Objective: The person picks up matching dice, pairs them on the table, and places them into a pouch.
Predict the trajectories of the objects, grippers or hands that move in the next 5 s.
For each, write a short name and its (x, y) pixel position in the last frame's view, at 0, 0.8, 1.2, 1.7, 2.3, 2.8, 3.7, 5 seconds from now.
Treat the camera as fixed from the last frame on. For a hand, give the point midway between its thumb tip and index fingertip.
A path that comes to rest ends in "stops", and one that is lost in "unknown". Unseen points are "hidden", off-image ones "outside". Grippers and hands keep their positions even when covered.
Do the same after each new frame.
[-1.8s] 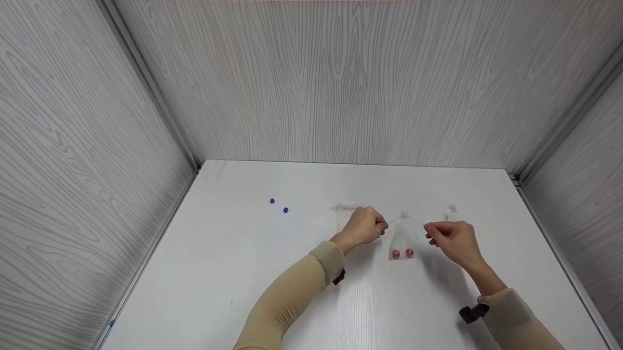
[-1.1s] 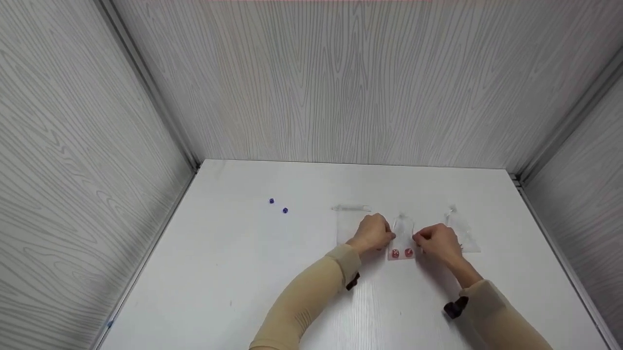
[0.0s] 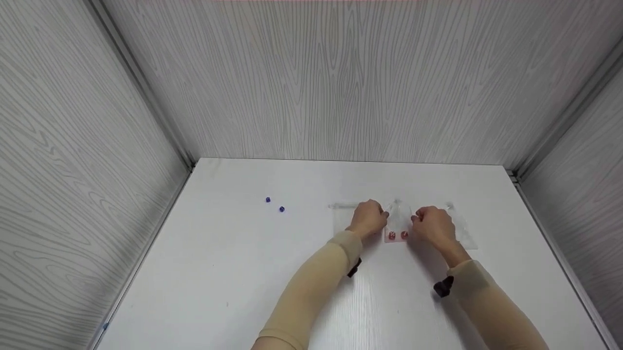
small blue die: (268, 199) (268, 199) (268, 199) (268, 199) (267, 199) (299, 215) (336, 273) (336, 274)
left hand: (380, 211) (310, 197) (274, 195) (262, 194) (267, 197) (298, 211) (333, 270) (278, 204)
right hand: (410, 211) (350, 213) (341, 217) (339, 226) stops

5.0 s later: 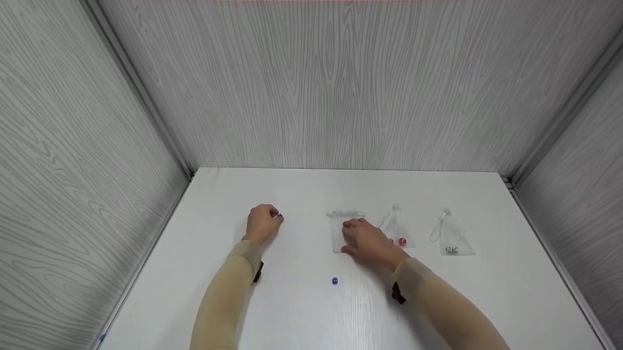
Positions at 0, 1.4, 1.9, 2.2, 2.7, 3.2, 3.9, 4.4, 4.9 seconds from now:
small blue die: (279, 216) (328, 277) (331, 280) stops
left hand: (276, 212) (327, 273) (330, 276) (328, 265) (324, 235) (330, 214) (330, 203) (333, 206) (333, 208)
right hand: (337, 234) (338, 235) (338, 236) (341, 239) (341, 232) (340, 227) (343, 225) (359, 206) (360, 208)

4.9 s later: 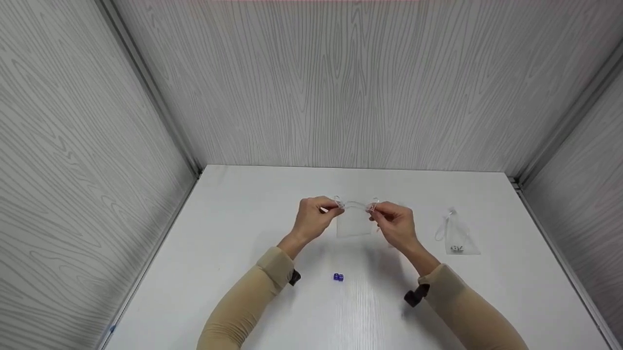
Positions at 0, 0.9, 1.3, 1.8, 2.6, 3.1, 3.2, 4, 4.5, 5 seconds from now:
sheer white drawstring pouch: (354, 220) (356, 226) (357, 229) (356, 231) (356, 234) (357, 231) (357, 230) (363, 232) (361, 232) (357, 225)
left hand: (339, 205) (342, 209) (347, 214) (346, 214) (347, 214) (348, 217) (350, 215) (345, 214) (345, 217) (347, 213)

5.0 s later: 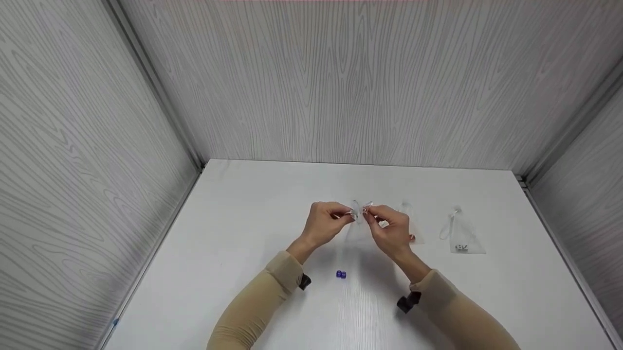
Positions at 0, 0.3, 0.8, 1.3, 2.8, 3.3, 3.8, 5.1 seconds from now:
small blue die: (339, 274) (339, 274) (339, 274) (339, 274) (341, 244) (348, 213) (384, 241) (367, 243)
left hand: (351, 210) (351, 208) (351, 209) (336, 235) (337, 240) (345, 210) (346, 207) (339, 269)
right hand: (359, 207) (360, 204) (363, 205) (374, 203) (372, 208) stops

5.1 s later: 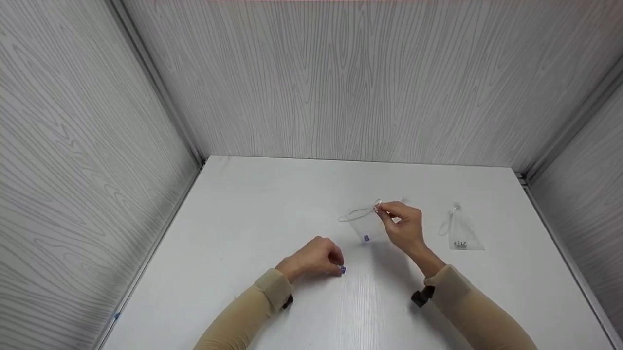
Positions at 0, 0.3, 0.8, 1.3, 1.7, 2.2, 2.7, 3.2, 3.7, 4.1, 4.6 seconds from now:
small blue die: (343, 269) (343, 269) (344, 262) (348, 212) (359, 235) (356, 238) (349, 240) (344, 239) (337, 243) (348, 262) (349, 248)
small blue die: (366, 238) (366, 237) (367, 239) (363, 241) (363, 239) (367, 237) (360, 239) (355, 241) (347, 244) (357, 259) (354, 246)
sheer white drawstring pouch: (368, 225) (367, 224) (368, 225) (364, 227) (364, 225) (362, 224) (360, 226) (356, 227) (350, 233) (357, 244) (351, 233)
left hand: (339, 264) (340, 265) (340, 258) (345, 210) (349, 205) (342, 208) (340, 212) (341, 210) (323, 211) (314, 218) (328, 226)
right hand: (372, 204) (371, 205) (372, 205) (368, 208) (368, 208) (366, 206) (368, 208) (362, 211) (372, 221) (380, 223) (363, 223)

